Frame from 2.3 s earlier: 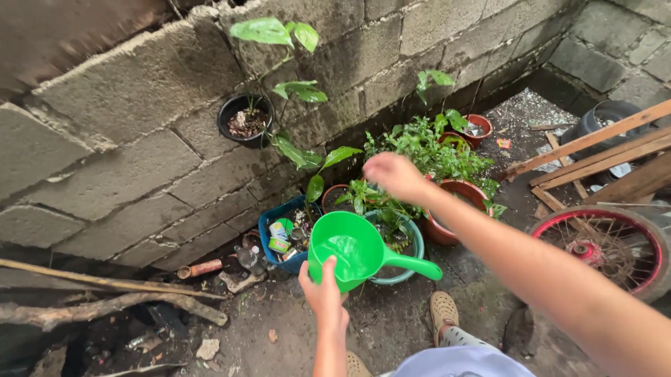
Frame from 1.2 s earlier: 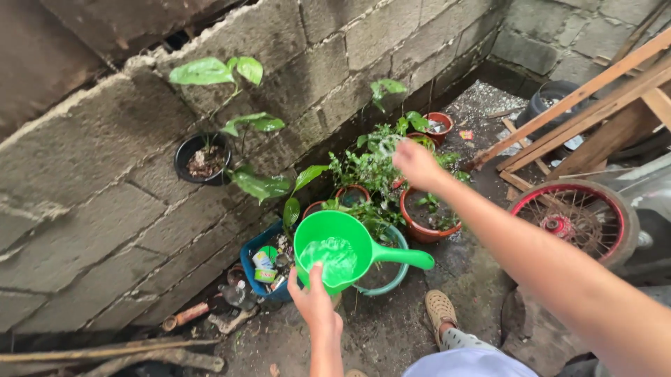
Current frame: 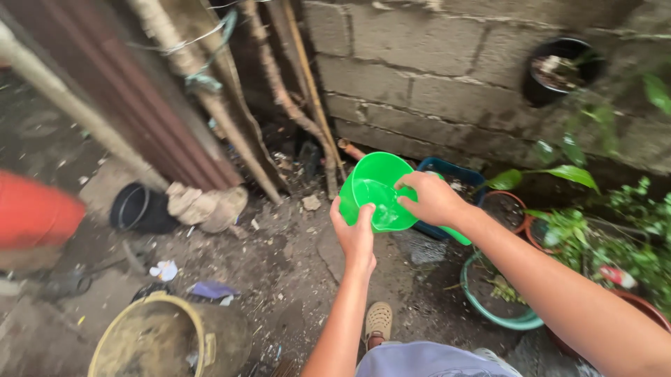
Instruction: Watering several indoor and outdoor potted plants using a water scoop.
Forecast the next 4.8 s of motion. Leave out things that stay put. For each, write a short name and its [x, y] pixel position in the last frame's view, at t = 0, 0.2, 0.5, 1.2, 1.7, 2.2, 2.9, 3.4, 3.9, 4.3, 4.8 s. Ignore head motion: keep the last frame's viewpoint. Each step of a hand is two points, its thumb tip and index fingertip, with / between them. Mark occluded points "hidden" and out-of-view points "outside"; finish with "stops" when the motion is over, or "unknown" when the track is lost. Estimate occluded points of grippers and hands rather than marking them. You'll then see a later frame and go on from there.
green plastic water scoop: [382, 192] [359, 193] [361, 194] [435, 186] [538, 216] outside [590, 242] [666, 257] outside outside outside
left hand: [369, 205]/[340, 197] [346, 209]/[321, 199] [349, 206]/[319, 193] [420, 187]/[394, 170] [528, 208]/[488, 189] [611, 256]/[571, 234] [576, 231]/[546, 205] [658, 231]/[606, 215] outside outside outside/[658, 226]
right hand: [401, 202]/[399, 187] [370, 208]/[367, 194] [360, 217]/[365, 213] [553, 183]/[554, 194] [544, 268]/[556, 255] outside [596, 241]/[605, 224] [610, 240]/[604, 252] outside outside outside

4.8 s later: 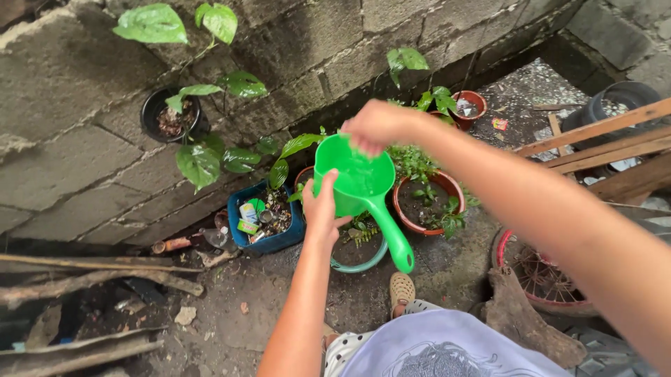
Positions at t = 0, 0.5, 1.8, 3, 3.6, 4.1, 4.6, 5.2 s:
green plastic water scoop: [354, 174] [339, 175] [297, 180] [211, 66] [177, 141] [88, 198] outside outside
left hand: [333, 172]/[311, 179] [330, 172]/[292, 175] [291, 181]/[250, 181] [218, 98]/[177, 28] [207, 186]/[189, 112] [132, 232]/[55, 188] outside outside
right hand: [343, 128]/[356, 146] [336, 164]/[333, 158] [294, 197]/[296, 194] [216, 40]/[193, 55] [250, 124]/[259, 102] [174, 172]/[181, 166] [71, 370]/[62, 354] outside

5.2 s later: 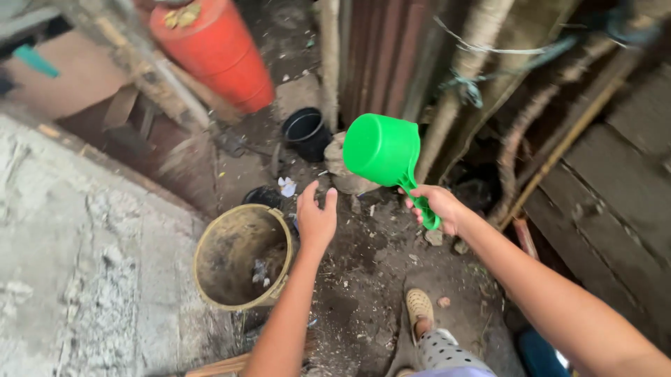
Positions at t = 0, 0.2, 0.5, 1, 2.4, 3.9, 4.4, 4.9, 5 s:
green plastic water scoop: [382, 151] [369, 134] [339, 99] [267, 66] outside outside outside outside outside
left hand: [334, 194]/[316, 185] [333, 168]/[317, 162] [308, 147]/[293, 146] [235, 85]/[226, 86] outside outside outside outside outside
right hand: [412, 195]/[401, 197] [400, 173]/[392, 173] [364, 137]/[365, 133] [291, 89]/[291, 89] [229, 12]/[234, 14] outside outside outside outside

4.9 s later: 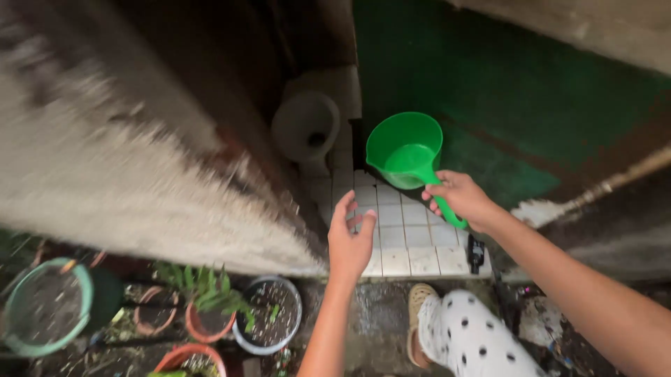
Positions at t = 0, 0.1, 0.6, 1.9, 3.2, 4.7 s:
green plastic water scoop: [405, 150] [401, 142] [365, 103] [361, 60] [372, 77] [394, 118]
left hand: [372, 213]/[352, 193] [374, 194]/[355, 178] [358, 118]/[346, 113] [357, 73]/[356, 77] [371, 97]/[370, 94] [352, 123]/[343, 129]
right hand: [429, 187]/[425, 183] [427, 179]/[422, 175] [390, 126]/[389, 129] [450, 42]/[460, 40] [404, 98]/[413, 107] [393, 131]/[394, 134]

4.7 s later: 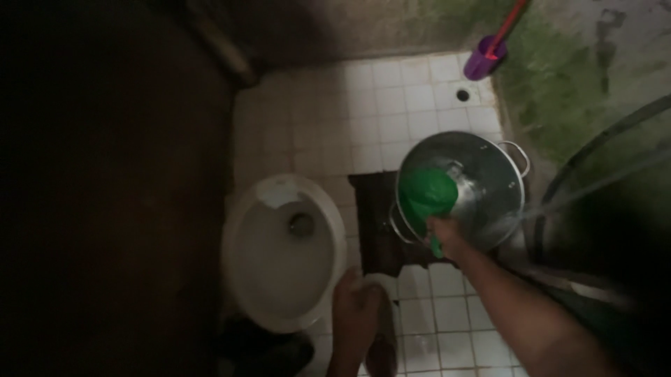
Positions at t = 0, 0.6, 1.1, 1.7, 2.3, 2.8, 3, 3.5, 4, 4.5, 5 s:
green plastic water scoop: [429, 196] [441, 191] [455, 298] outside outside outside outside outside outside outside outside
left hand: [375, 285]/[354, 272] [374, 273]/[345, 239] outside outside outside outside outside outside outside outside outside
right hand: [427, 221]/[429, 227] [442, 250]/[439, 240] outside/[473, 369] outside outside outside outside outside outside outside outside

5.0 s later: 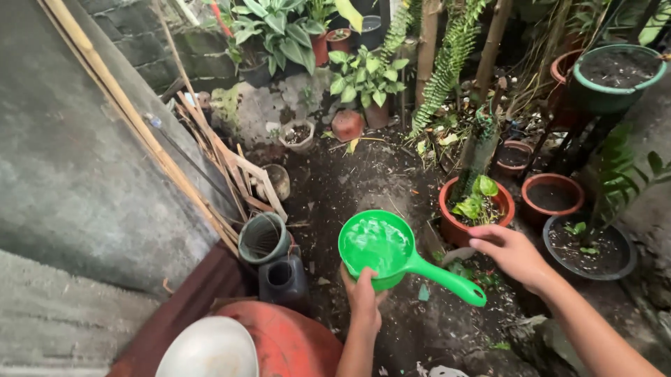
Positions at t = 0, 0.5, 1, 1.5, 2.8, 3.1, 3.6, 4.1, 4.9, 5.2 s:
green plastic water scoop: [376, 249] [374, 212] [402, 181] [423, 180] [444, 184] stops
left hand: [372, 271]/[349, 256] [363, 229]/[348, 216] [390, 193]/[375, 183] [405, 183]/[405, 172] [428, 189]/[419, 179] stops
right hand: [476, 243]/[473, 234] [392, 203]/[390, 197] [403, 178]/[406, 175] [448, 110]/[449, 125] [479, 108]/[481, 112] [429, 194]/[436, 195] [481, 135]/[494, 135] [434, 188]/[438, 190] [496, 102]/[500, 107] [434, 188]/[439, 189]

